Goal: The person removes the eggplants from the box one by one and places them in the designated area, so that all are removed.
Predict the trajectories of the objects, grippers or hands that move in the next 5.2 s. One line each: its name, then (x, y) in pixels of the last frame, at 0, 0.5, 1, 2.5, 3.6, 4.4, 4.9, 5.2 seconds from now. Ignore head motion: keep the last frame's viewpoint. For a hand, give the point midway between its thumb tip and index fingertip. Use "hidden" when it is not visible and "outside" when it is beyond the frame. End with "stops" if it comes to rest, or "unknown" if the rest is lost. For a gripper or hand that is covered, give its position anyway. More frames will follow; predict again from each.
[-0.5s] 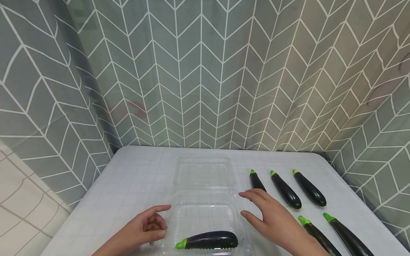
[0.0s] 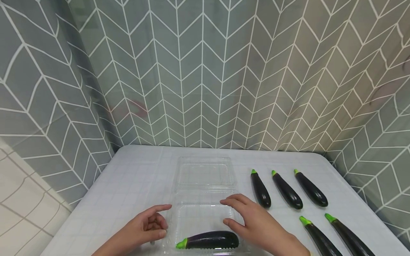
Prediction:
dark purple eggplant with green stem: (209, 240) (209, 240) (209, 240) (210, 240) (211, 224) (215, 216) (224, 207) (232, 205)
right hand: (220, 215) (208, 228) (206, 235) (205, 243) (204, 227) (210, 214) (220, 205) (228, 202)

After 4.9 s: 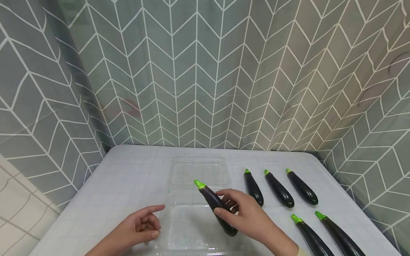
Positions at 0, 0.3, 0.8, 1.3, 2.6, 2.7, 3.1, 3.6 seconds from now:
dark purple eggplant with green stem: (218, 207) (226, 205) (244, 211) (261, 221) (278, 238) stops
right hand: (213, 204) (222, 202) (240, 206) (257, 215) (277, 238) stops

